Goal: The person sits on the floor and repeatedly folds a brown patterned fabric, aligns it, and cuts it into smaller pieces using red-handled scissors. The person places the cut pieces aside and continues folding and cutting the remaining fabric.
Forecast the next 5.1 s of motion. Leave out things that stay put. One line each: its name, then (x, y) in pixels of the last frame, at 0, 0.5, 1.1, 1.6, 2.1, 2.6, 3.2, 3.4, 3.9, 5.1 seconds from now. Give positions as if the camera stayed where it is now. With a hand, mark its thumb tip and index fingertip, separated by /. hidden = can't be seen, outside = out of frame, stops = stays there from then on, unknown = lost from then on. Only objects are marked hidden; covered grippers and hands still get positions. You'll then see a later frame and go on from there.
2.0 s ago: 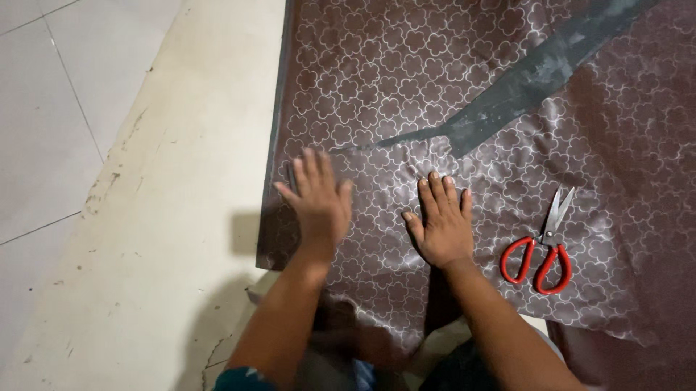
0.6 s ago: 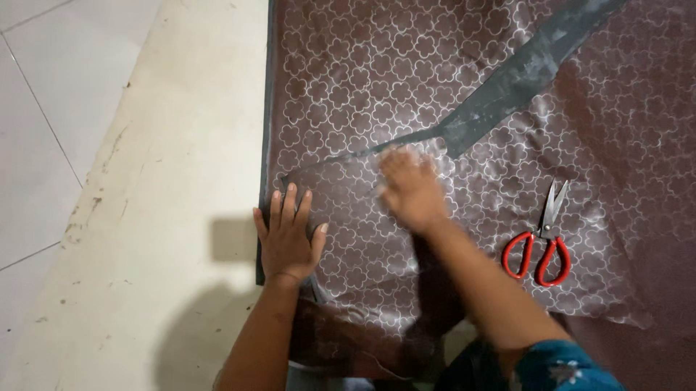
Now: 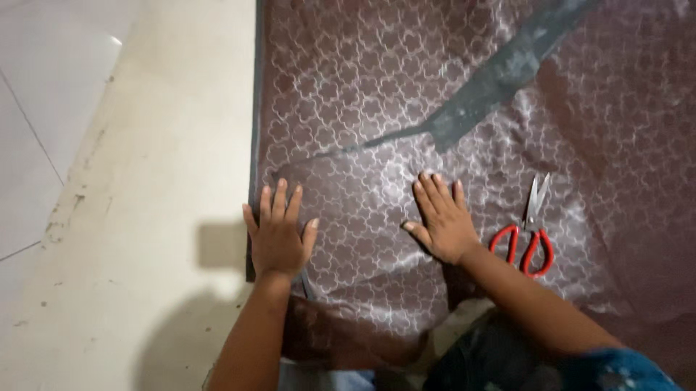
small brown patterned fabric piece: (359, 228) (350, 243) (350, 197) (446, 290) (440, 343) (410, 334) (406, 367) (382, 345) (349, 269) (335, 288)
left hand: (313, 221)/(296, 186) (310, 229)/(294, 197) (319, 254)/(295, 217) (459, 384)/(477, 343) outside outside outside outside (279, 366)/(292, 357) (156, 380)/(176, 334)
right hand: (403, 224)/(416, 180) (343, 246)/(341, 208) (408, 203)/(412, 195) (513, 354)/(511, 333) (563, 352)/(563, 323) (529, 343)/(539, 321) outside outside outside (492, 299)/(484, 283)

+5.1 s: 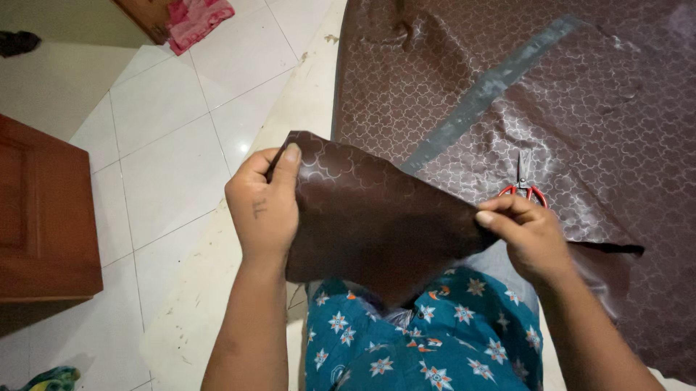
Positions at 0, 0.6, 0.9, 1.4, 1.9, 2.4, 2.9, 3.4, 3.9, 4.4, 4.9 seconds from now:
red-handled scissors: (521, 186) (521, 186) (521, 186) (521, 186) (521, 186) (521, 186) (521, 186) (521, 186) (530, 195) (518, 198) (507, 200)
small brown patterned fabric piece: (375, 223) (391, 238) (432, 254) (439, 215) (448, 214) (461, 214) (447, 234) (361, 194) (290, 162) stops
long brown fabric strip with gray edge: (511, 130) (511, 130) (511, 130) (511, 130) (511, 130) (511, 130) (511, 130) (511, 130) (511, 130) (466, 171) (467, 175)
left hand: (295, 150)/(299, 155) (269, 191)/(300, 181) (360, 263)/(363, 233) (353, 222)/(352, 202) (366, 236)/(371, 224) (377, 267)/(370, 222) (360, 261)/(369, 233) (299, 210)/(300, 191) (333, 231)/(322, 249) (366, 275)/(338, 239) (330, 254)/(330, 252)
right hand: (485, 220)/(480, 213) (476, 235)/(466, 222) (499, 218)/(494, 207) (514, 206)/(514, 197) (528, 204)/(526, 189) (532, 206)/(532, 192) (521, 214)/(517, 209) (404, 174)/(399, 154) (496, 210)/(509, 209) (500, 221)/(532, 206) (492, 220)/(521, 215)

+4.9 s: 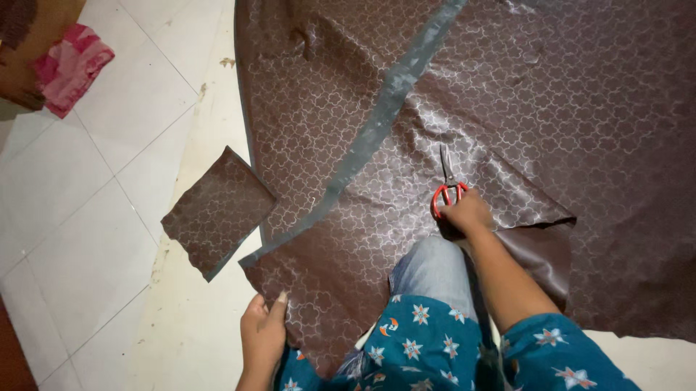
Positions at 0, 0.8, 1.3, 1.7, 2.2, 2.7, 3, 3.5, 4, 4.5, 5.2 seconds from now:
red-handled scissors: (449, 185) (493, 130) (508, 114) (526, 170) (554, 254) (409, 288) (411, 290) (398, 284) (418, 287) (417, 292) (391, 281)
long brown fabric strip with gray edge: (386, 195) (355, 192) (366, 195) (370, 122) (381, 170) (397, 180) (396, 179) (398, 185) (401, 181) (408, 187) (388, 191)
left hand: (284, 296)/(285, 292) (184, 345)/(179, 346) (173, 350)/(166, 356) (242, 227)/(234, 228) (318, 238)/(304, 239) (358, 237)/(361, 242) (383, 241)/(386, 244) (396, 240)/(398, 244) (400, 242)/(406, 249) (392, 237)/(397, 244) (389, 243)/(393, 251)
right hand: (440, 208)/(466, 195) (471, 142)/(488, 147) (486, 129)/(498, 125) unknown

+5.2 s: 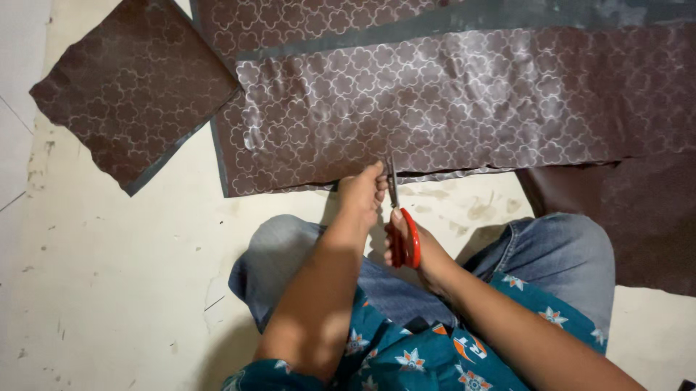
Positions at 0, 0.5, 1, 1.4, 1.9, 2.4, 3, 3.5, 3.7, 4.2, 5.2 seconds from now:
red-handled scissors: (398, 215) (406, 201) (407, 200) (408, 201) (408, 201) (400, 186) (401, 187) (406, 187) (410, 184) (419, 181) (406, 167)
long brown fabric strip with gray edge: (457, 92) (449, 94) (448, 93) (448, 95) (448, 95) (445, 98) (441, 98) (443, 96) (444, 96) (444, 96) (437, 99)
left hand: (379, 161)/(383, 172) (389, 166)/(392, 173) (390, 164)/(393, 173) (391, 164)/(394, 172) (390, 162)/(393, 170) (382, 162)/(380, 189) (380, 162)/(381, 184) (380, 162)/(381, 177) (380, 162)/(379, 178) (378, 160)/(379, 171) (377, 160)/(379, 170)
right hand: (399, 210)/(385, 230) (405, 199)/(394, 220) (408, 198)/(398, 219) (408, 200)/(397, 221) (407, 201)/(397, 222) (406, 178)/(383, 204) (408, 182)/(387, 207) (413, 183)/(395, 206) (415, 181)/(398, 206) (419, 181)/(413, 203) (419, 160)/(400, 190)

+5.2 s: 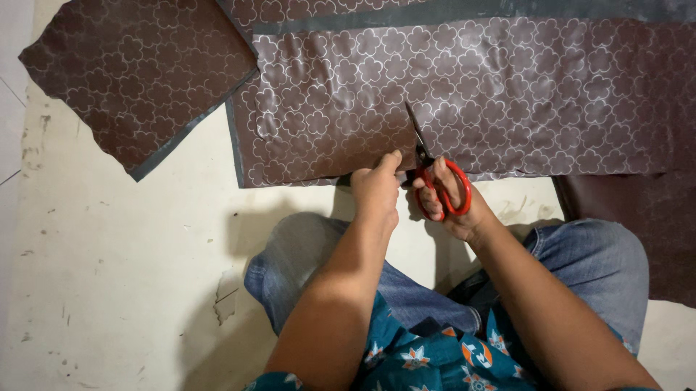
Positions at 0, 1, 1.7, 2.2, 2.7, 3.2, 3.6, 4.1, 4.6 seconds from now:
red-handled scissors: (428, 162) (421, 159) (420, 154) (416, 139) (417, 108) (418, 102) stops
left hand: (396, 152)/(398, 163) (394, 151)/(396, 163) (389, 146)/(392, 158) (387, 147)/(390, 152) (380, 151)/(383, 141) (381, 152)/(384, 147) (382, 151)/(381, 168) (380, 150)/(385, 158) (379, 150)/(381, 167)
right hand: (444, 156)/(419, 186) (420, 151)/(414, 177) (418, 147)/(413, 172) (410, 135)/(394, 153) (423, 103)/(387, 107) (424, 97)/(395, 100) (428, 97)/(405, 103) (435, 99)/(413, 123) (438, 99)/(425, 125)

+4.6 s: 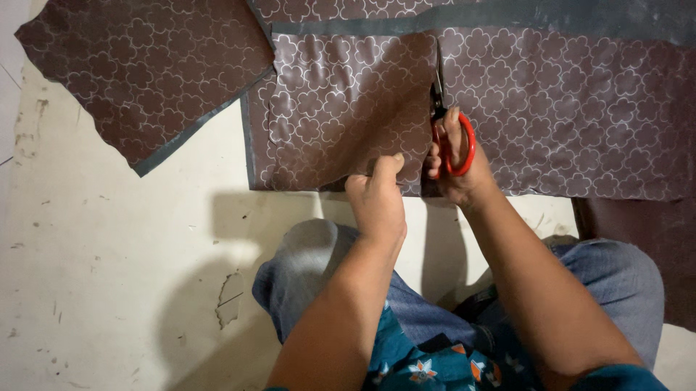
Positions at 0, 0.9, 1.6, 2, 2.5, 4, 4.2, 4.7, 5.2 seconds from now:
red-handled scissors: (444, 113) (444, 94) (458, 60) (476, 83) (551, 178) (569, 167) stops
long brown fabric strip with gray edge: (487, 103) (493, 98) (529, 96) (618, 99) stops
small brown patterned fabric piece: hidden hidden hidden (364, 111) (353, 92) (416, 123) (418, 125) (418, 129) (423, 127)
left hand: (395, 157)/(397, 174) (396, 159)/(399, 150) (406, 162)/(411, 170) (410, 161)/(417, 166) (362, 143)/(334, 148) (359, 137)/(348, 94) (360, 141)/(347, 97) (361, 145)/(350, 101) (363, 147)/(352, 102)
right hand: (457, 108)/(440, 132) (450, 88)/(435, 111) (461, 48)/(445, 79) (447, 102)/(456, 104) (531, 194)/(542, 182) (408, 183)/(423, 145) (422, 149)/(450, 115) (400, 145)/(418, 104) (379, 131)/(386, 90)

